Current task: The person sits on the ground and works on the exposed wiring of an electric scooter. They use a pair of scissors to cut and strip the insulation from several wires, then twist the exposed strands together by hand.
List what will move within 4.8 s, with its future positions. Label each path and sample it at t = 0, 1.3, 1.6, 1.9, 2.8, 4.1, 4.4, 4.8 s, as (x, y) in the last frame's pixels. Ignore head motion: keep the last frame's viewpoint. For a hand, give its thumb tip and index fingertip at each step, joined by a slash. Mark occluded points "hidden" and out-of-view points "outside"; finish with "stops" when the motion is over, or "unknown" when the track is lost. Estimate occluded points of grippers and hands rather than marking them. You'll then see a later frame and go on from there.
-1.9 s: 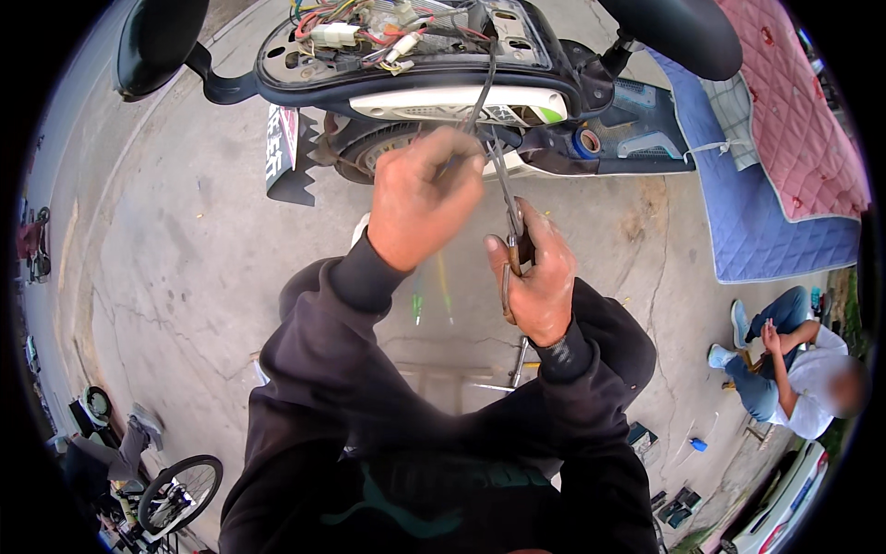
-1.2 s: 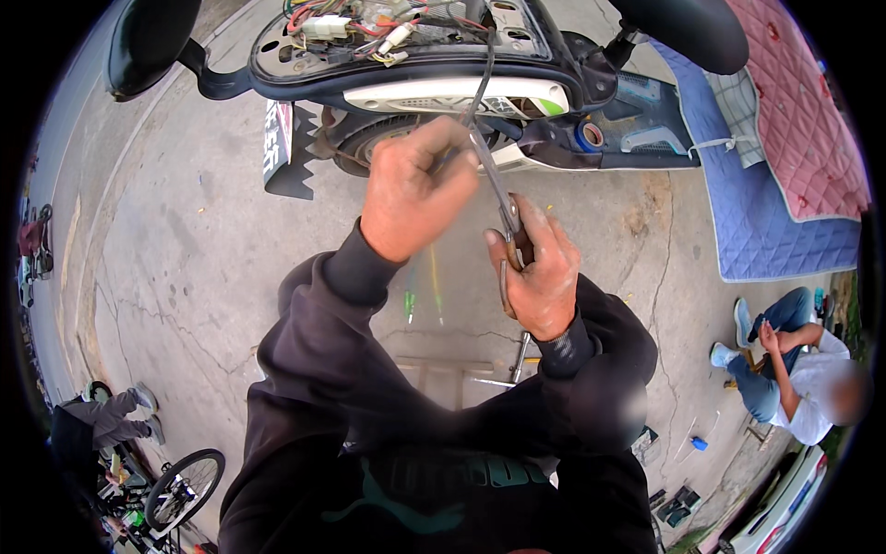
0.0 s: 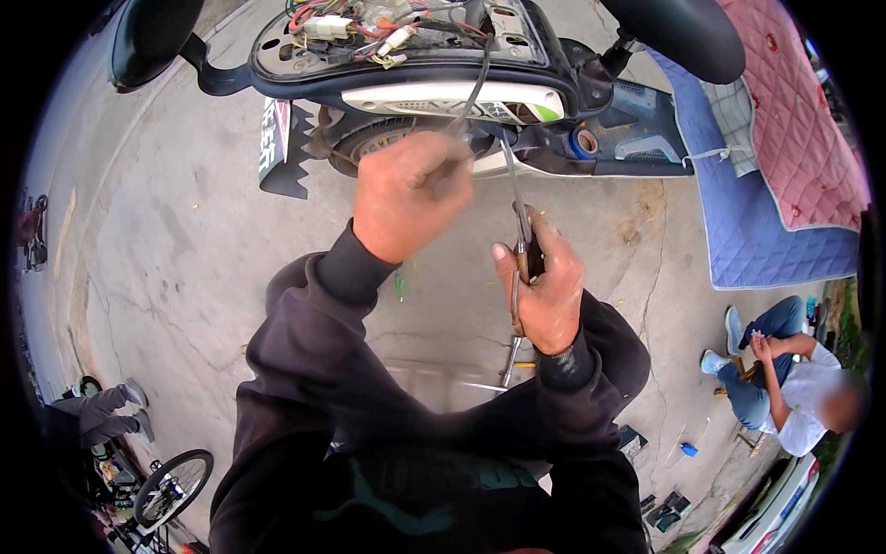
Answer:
metal scissors: (522, 238) (487, 258) (472, 304) (472, 321) stops
black cable with coloured wire ends: (473, 94) (481, 98) (472, 97) (472, 103) (506, 130) (457, 105) (467, 97) (478, 99)
small grey connector with black leads: hidden hidden hidden hidden (300, 371) (420, 298) (411, 227) (381, 204)
left hand: (456, 170)/(459, 159) (468, 175)/(477, 141) (455, 186)/(433, 125) (427, 178)/(413, 129) (306, 376)/(299, 366) (434, 320)/(438, 273) (458, 228)/(459, 207) (415, 194)/(417, 188)
right hand: (500, 251)/(524, 212) (476, 265)/(487, 263) (464, 313)/(476, 307) (475, 266)/(481, 262) (497, 305)/(498, 295) (460, 299)/(450, 290) (480, 216)/(472, 214) (518, 134)/(522, 123)

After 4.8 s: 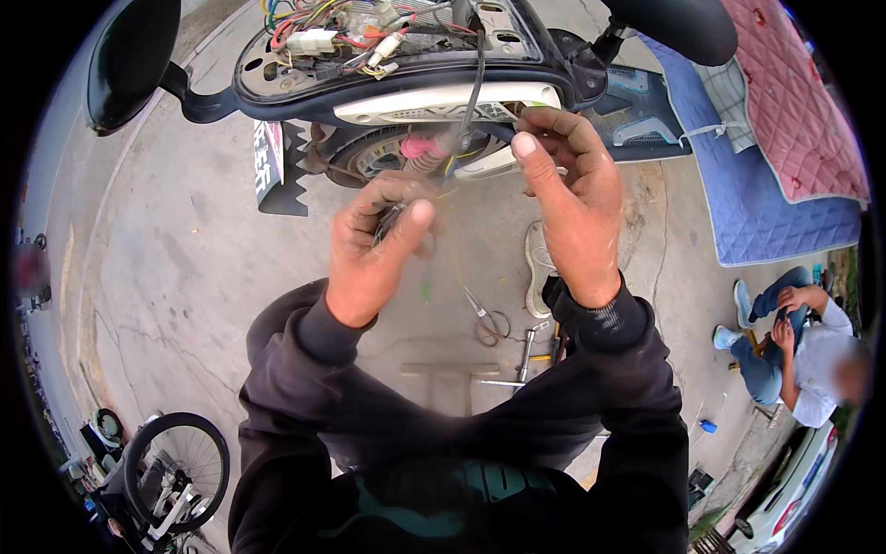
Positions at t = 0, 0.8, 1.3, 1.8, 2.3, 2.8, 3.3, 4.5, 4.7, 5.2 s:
black cable with coloured wire ends: (473, 100) (450, 111) (465, 107) (461, 106) (458, 107) (460, 105) (471, 107) stops
small grey connector with black leads: (389, 220) (383, 197) (401, 205) (417, 204) (416, 203) (420, 200) (422, 192) stops
left hand: (423, 207)/(423, 200) (415, 183)/(426, 177) (441, 192)/(445, 183) (449, 197)/(448, 188) (447, 197)/(445, 189) (455, 191)/(458, 177) (460, 183)/(463, 175) stops
right hand: (523, 139)/(524, 125) (476, 175)/(475, 165) (498, 172)/(498, 158) (471, 193)/(464, 191) (475, 192)/(465, 191) (471, 186)/(468, 187) (497, 188)/(497, 179) (500, 180)/(493, 182) (502, 191)/(495, 173) (502, 175)/(500, 163)

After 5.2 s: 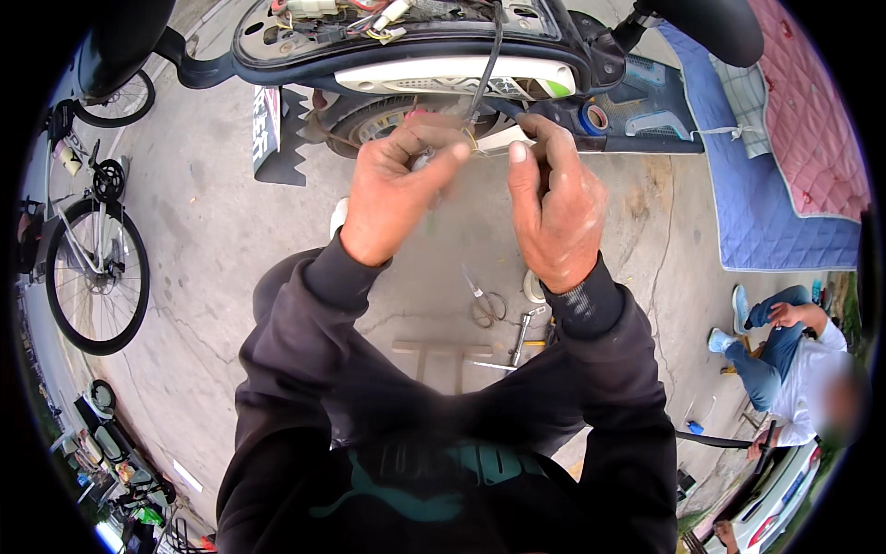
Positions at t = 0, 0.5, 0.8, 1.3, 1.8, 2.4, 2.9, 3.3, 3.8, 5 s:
black cable with coloured wire ends: (483, 80) (489, 91) (481, 85) (477, 80) (480, 81) (452, 66) (450, 69) (446, 63) (466, 91) (468, 81)
small grey connector with black leads: (421, 162) (424, 163) (418, 162) (410, 163) (409, 166) (409, 177) (408, 184) (407, 191) hidden hidden
left hand: (462, 152)/(466, 149) (464, 155)/(466, 153) (461, 152)/(466, 150) (455, 151)/(458, 150) (449, 152)/(452, 149) (414, 152)/(416, 140) (400, 151)/(400, 138) (407, 154)/(407, 149) (438, 168)/(433, 165) (448, 200)/(432, 185)
right hand: (510, 150)/(508, 138) (495, 152)/(492, 161) (505, 160)/(502, 134) (490, 154)/(504, 131) (506, 121)/(487, 161) (441, 169)/(430, 159) (433, 163)/(418, 150) (444, 125)/(409, 128) (474, 122)/(448, 132) (454, 158)/(443, 166)

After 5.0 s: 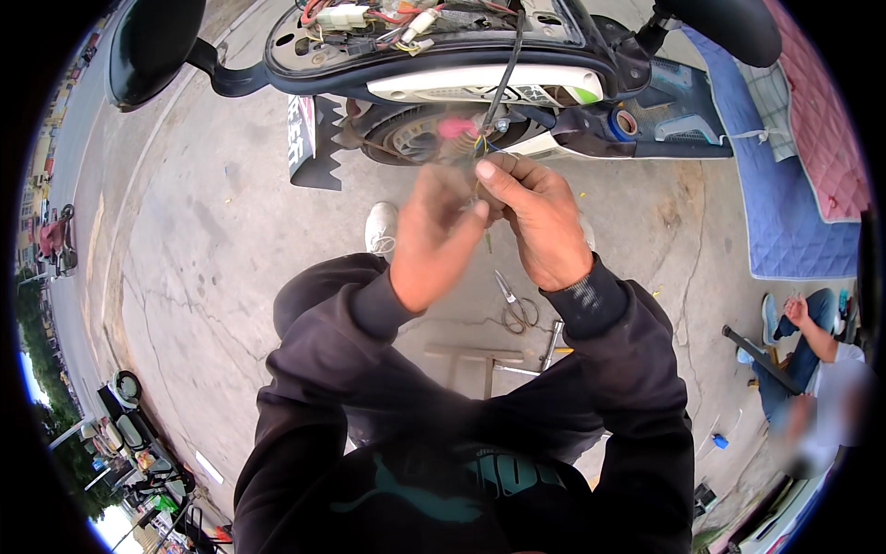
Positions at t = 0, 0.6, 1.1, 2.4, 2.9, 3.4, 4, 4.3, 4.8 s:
left hand: (483, 208)/(467, 194) (484, 209)/(471, 195) (482, 201)/(479, 181) (493, 186)/(488, 173) (485, 186)/(482, 177) (477, 178)/(474, 169) (477, 178)/(473, 169) (489, 180)/(485, 172) (490, 179)/(489, 176)
right hand: (488, 167)/(478, 175) (498, 154)/(479, 169) (501, 200)/(510, 185) (515, 171)/(512, 175) (514, 169)/(511, 149) (513, 146)/(503, 139) (504, 174)/(511, 159) (513, 179)/(514, 162) (517, 181)/(517, 169)

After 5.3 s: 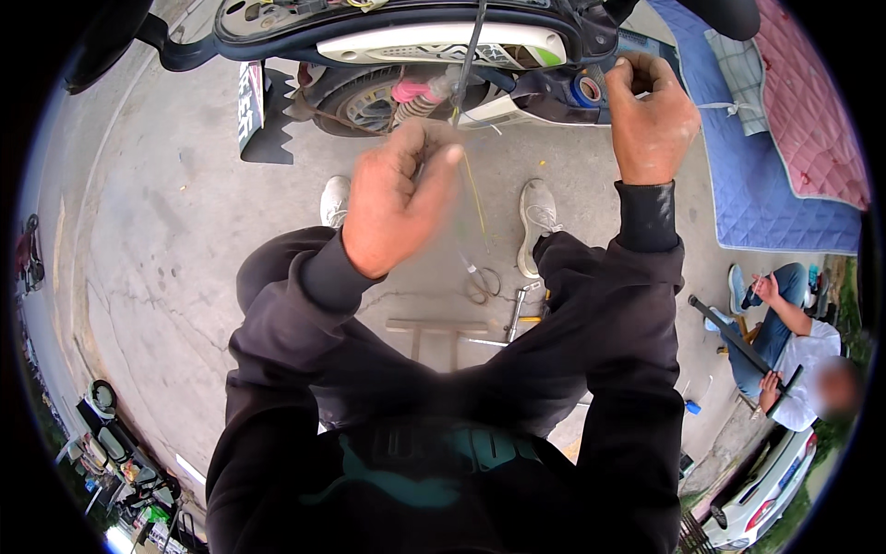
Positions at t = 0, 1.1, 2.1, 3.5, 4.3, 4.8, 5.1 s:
metal scissors: (475, 276) (475, 276) (475, 276) (579, 210) (512, 194) (514, 203) (548, 209)
black cable with coloured wire ends: (465, 69) (472, 57) (453, 69) (481, 36) (470, 48) (473, 54) (479, 54)
left hand: (451, 147)/(451, 145) (458, 155)/(464, 143) (456, 141)/(456, 136) (475, 120)/(478, 123) (464, 132)/(470, 124) stops
right hand: (592, 80)/(596, 80) (493, 161)/(491, 150) (593, 257)/(595, 255) (537, 238)/(555, 206) (504, 220)/(530, 179) (504, 225)/(525, 187) (517, 227)/(522, 202)

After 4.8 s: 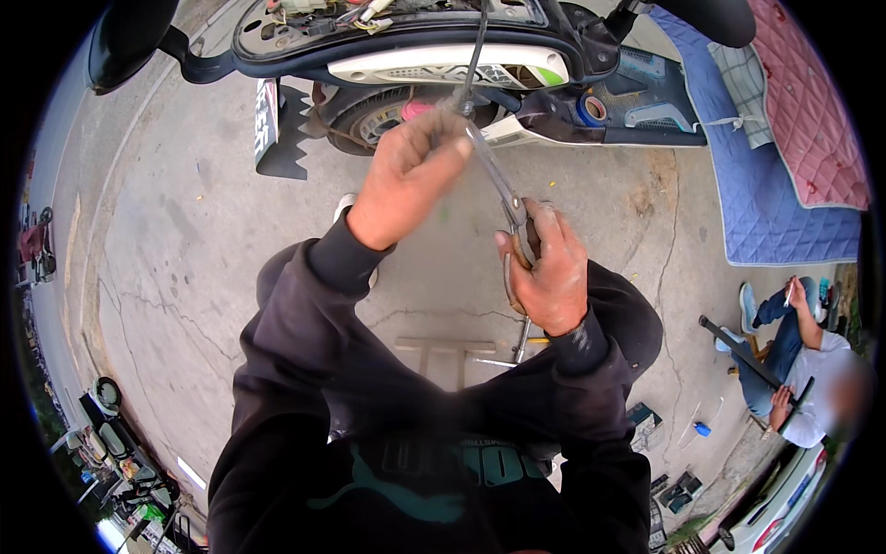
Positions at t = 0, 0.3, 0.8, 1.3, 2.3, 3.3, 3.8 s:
metal scissors: (514, 216) (545, 221) (512, 224) (514, 220) (514, 219) (637, 117) (630, 100)
black cable with coloured wire ends: (471, 72) (475, 72) (463, 69) (463, 68) (463, 76) (465, 57) (450, 62)
left hand: (465, 146)/(471, 142) (468, 145)/(473, 143) (461, 147)/(462, 140) (470, 156)/(467, 150) (468, 155)/(468, 144) (466, 141)/(464, 143) (432, 144)/(433, 148)
right hand: (505, 239)/(525, 201) (516, 240)/(522, 216) (501, 248)/(520, 206) (507, 246)/(527, 205) (514, 241)/(533, 206) (627, 126)/(645, 123) (527, 149)/(519, 135)

